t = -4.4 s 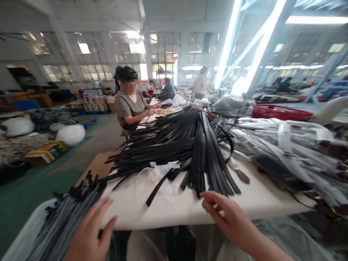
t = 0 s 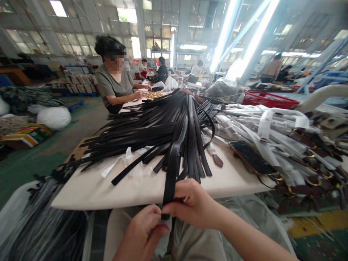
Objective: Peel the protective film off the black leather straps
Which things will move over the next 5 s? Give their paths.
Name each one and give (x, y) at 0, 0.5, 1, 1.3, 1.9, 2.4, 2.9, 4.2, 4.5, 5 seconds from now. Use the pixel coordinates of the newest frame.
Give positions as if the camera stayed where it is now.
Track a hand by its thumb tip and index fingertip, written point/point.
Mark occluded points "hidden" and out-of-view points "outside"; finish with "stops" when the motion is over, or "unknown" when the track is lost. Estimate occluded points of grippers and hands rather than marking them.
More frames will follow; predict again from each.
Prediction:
black leather strap: (173, 161) (182, 167) (180, 171) (176, 187) (175, 192) (176, 204) (173, 210) outside outside hidden
translucent plastic film sleeve: (162, 246) (159, 248) (162, 248) (159, 249) (145, 260) (155, 239) (153, 238) outside outside hidden
left hand: (166, 224)/(165, 241) (170, 220)/(171, 225) (167, 224)/(161, 203) (164, 227)/(152, 199) (155, 229)/(144, 195) (155, 238)/outside (158, 240)/(164, 241) (59, 236)/outside outside unknown
right hand: (160, 215)/(169, 217) (160, 210)/(169, 218) (165, 199)/(162, 215) (170, 187)/(161, 199) (154, 225)/(144, 228) (172, 192)/(163, 192) (175, 191)/(170, 201) (60, 208)/(64, 224) outside outside/(3, 250)

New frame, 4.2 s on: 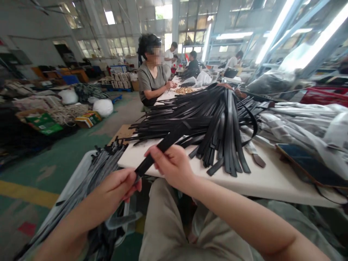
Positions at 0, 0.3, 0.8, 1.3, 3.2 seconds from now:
black leather strap: (128, 190) (79, 228) hidden hidden hidden
translucent plastic film sleeve: (120, 220) (95, 228) hidden hidden hidden
left hand: (141, 173)/(139, 191) (100, 185)/(96, 203) unknown
right hand: (149, 153)/(146, 165) (97, 174)/(102, 184) (111, 175)/(109, 174) (220, 182)/(217, 177) (220, 191)/(207, 210)

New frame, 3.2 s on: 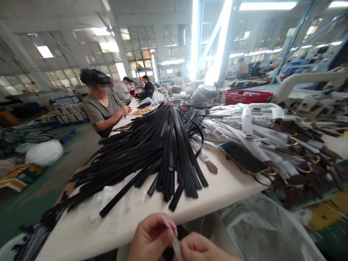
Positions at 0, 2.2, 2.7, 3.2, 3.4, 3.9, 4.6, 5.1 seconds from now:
black leather strap: hidden hidden hidden (167, 148) (166, 150) (154, 165) (157, 163) (159, 178)
translucent plastic film sleeve: (176, 245) (170, 234) (154, 234) outside outside outside outside outside
right hand: (180, 246)/outside (172, 237)/(168, 247) (155, 239)/outside (159, 160)/(166, 159) (158, 161)/(163, 160) (130, 214)/(143, 205) (136, 210)/(148, 209) (142, 237)/(151, 232)

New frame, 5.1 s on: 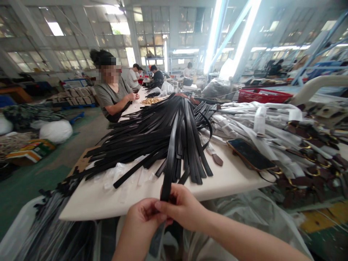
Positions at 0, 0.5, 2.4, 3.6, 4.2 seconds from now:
black leather strap: (170, 159) (165, 167) (177, 160) (219, 244) (208, 245)
translucent plastic film sleeve: (157, 241) (159, 255) (158, 230) hidden outside
left hand: (170, 213)/(167, 207) (169, 209)/(154, 186) (178, 187)/(167, 166) unknown
right hand: (156, 203)/(161, 201) (154, 195)/(171, 206) (196, 189)/(186, 186) (175, 258)/outside (182, 252)/(183, 257)

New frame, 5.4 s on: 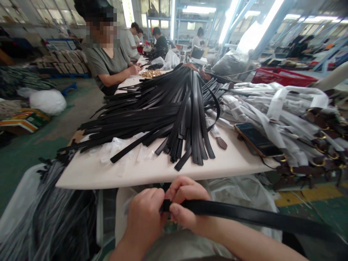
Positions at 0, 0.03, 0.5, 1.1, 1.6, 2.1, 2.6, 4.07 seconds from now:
black leather strap: (201, 207) (193, 203) (155, 122) (150, 133) (153, 145) (166, 148) (169, 141) (59, 150)
translucent plastic film sleeve: (162, 207) (162, 204) (104, 200) (109, 150) (115, 165) hidden hidden (56, 159)
left hand: (163, 194)/(162, 205) (163, 194)/(163, 203) (146, 125)/(143, 129) (150, 129)/(147, 136) (152, 141)/(148, 148) (169, 150)/(168, 154) (171, 143)/(166, 150) (72, 143)/(61, 139)
right hand: (170, 207)/(177, 217) (165, 205)/(173, 214) (185, 99)/(189, 113) (187, 117)/(192, 133) (172, 147)/(169, 142) (173, 151)/(170, 143) (174, 144)/(172, 142) (175, 127)/(173, 130)

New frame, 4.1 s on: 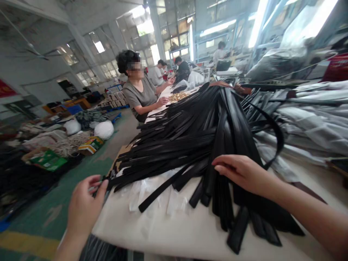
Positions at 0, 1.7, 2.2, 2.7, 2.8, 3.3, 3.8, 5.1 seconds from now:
black leather strap: hidden hidden hidden (217, 146) (217, 145) (224, 147) (234, 158) (225, 165)
translucent plastic film sleeve: hidden hidden hidden hidden outside (192, 260) outside outside
right hand: (216, 167)/(212, 168) outside (253, 225)/(246, 214) (206, 159)/(219, 169) (208, 158)/(217, 166) (215, 156)/(226, 163) (238, 206)/(234, 192) (213, 223)/(205, 208)

